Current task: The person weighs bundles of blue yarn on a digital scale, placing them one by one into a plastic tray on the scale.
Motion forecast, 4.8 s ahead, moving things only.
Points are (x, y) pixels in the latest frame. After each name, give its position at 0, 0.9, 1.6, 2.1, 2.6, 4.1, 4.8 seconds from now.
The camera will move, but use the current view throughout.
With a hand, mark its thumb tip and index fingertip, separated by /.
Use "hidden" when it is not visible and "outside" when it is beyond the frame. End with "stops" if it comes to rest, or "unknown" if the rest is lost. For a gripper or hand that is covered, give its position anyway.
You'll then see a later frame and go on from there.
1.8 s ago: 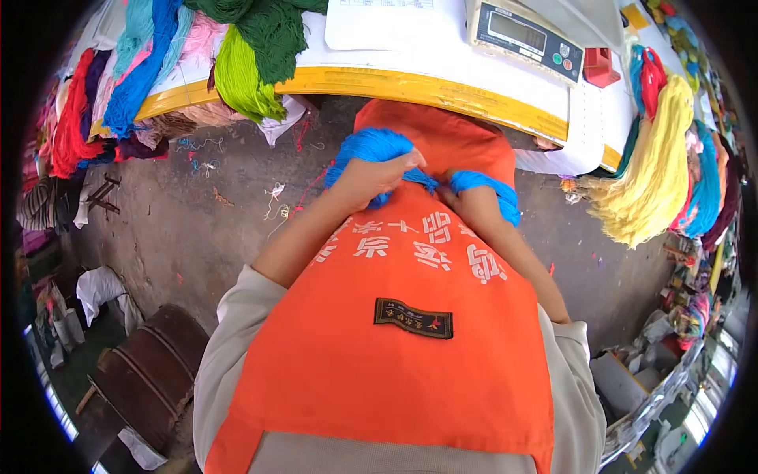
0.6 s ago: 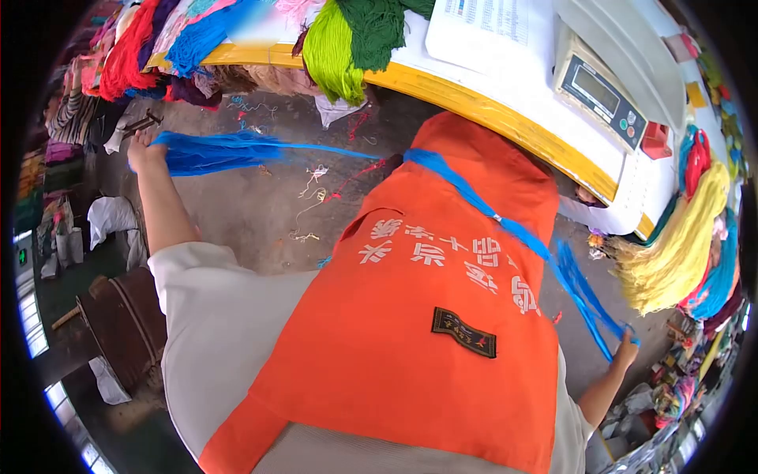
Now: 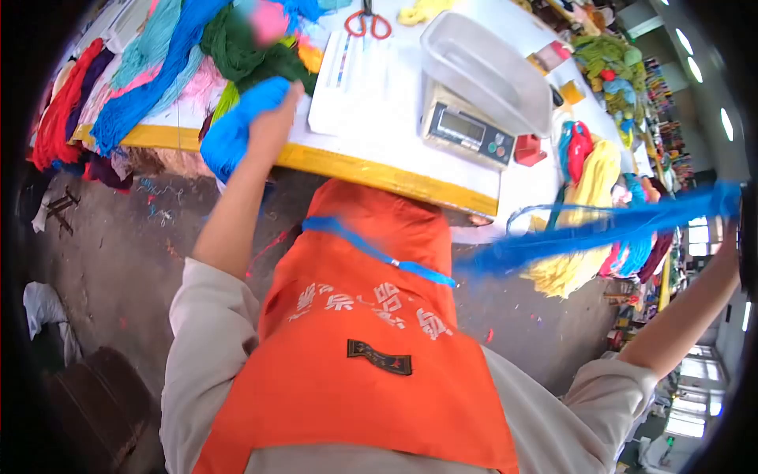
thick blue yarn hank: (237, 128) (243, 142) (252, 130) stops
small loose blue yarn bundle: (604, 231) (494, 69) stops
left hand: (299, 98)/(298, 106) (313, 99)/(308, 106) stops

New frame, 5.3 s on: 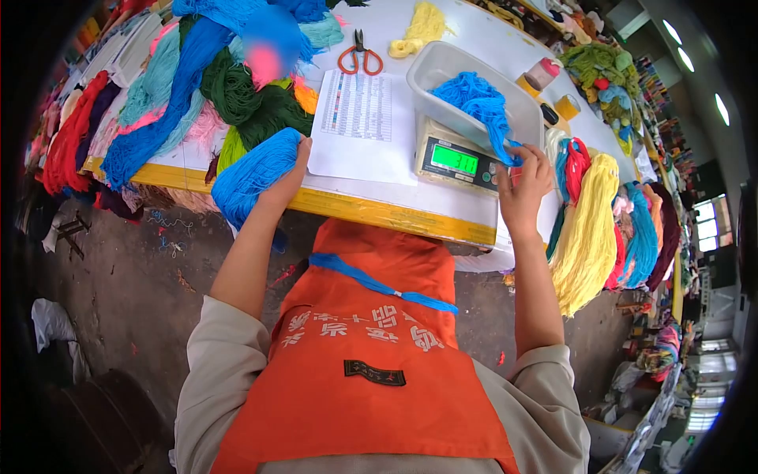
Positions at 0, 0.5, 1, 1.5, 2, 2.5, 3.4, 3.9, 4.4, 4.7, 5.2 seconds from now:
thick blue yarn hank: (253, 172) (253, 171) (253, 170) (254, 170) (257, 169) (322, 220) (404, 269) (401, 272) (381, 280) (359, 409) (367, 389)
small loose blue yarn bundle: (478, 102) (478, 102) (479, 107) (486, 113) (618, 273) (421, 266) (474, 296) (460, 301) (443, 317) (415, 400) (436, 403)
left hand: (310, 141)/(306, 146) (309, 142)/(305, 147) (309, 140)/(305, 146) (308, 141)/(304, 145) (310, 141)/(310, 145) (385, 236)/(399, 176) (441, 292)/(462, 272) (447, 287)/(460, 249) (426, 300)/(439, 252) (397, 445)/(426, 382) (407, 415)/(433, 362)
right hand: (503, 169)/(517, 149) (521, 166)/(530, 160) (486, 183)/(492, 182) (571, 172)/(565, 169) (714, 265)/(705, 262) (413, 280)/(412, 282) (505, 245)/(513, 232) (503, 241)/(508, 238) (506, 244)/(508, 240) (431, 362)/(417, 343) (452, 399)/(451, 374)

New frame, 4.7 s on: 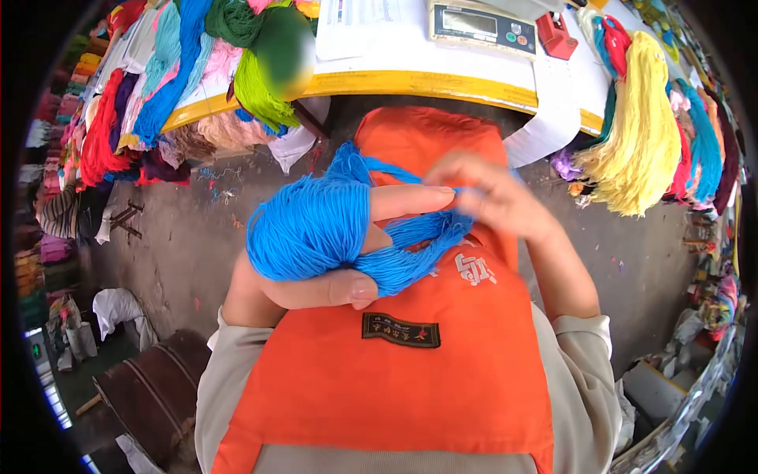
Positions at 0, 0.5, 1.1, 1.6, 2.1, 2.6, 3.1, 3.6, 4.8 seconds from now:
thick blue yarn hank: (310, 225) (353, 228) (311, 57) (317, 63) (315, 63) (315, 62) (316, 62) (414, 15) outside
small loose blue yarn bundle: (420, 243) (458, 257) (548, 44) hidden outside outside outside outside (521, 66)
left hand: (375, 304)/(425, 198) (415, 276)/(449, 190) (359, 38)/(374, 26) (349, 40)/(354, 44) (347, 42)/(352, 45) (350, 41)/(353, 43) (352, 40)/(354, 44) (493, 24)/(517, 35) outside
right hand: (454, 204)/(437, 186) (492, 269)/(486, 228) (629, 43)/(606, 30) unknown

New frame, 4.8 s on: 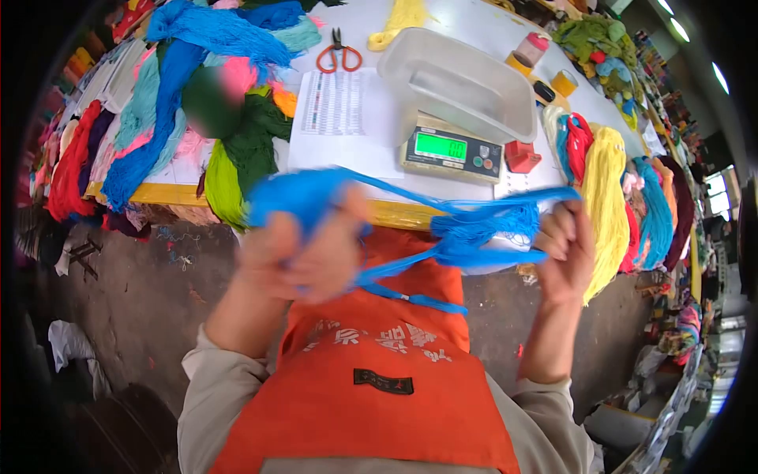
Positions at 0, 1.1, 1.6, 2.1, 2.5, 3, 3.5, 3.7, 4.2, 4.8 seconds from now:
thick blue yarn hank: (294, 199) (236, 191) (256, 187) stops
small loose blue yarn bundle: (486, 225) (613, 207) (515, 70) (471, 97) stops
left hand: (281, 220)/(342, 220) (298, 147)/(301, 146) (300, 153)/(300, 154) (300, 151)/(301, 152) (298, 153)/(297, 154) (297, 159)/(296, 162) (300, 152)/(298, 154) (299, 152)/(297, 154) (302, 153)/(302, 156) (297, 157)/(298, 156)

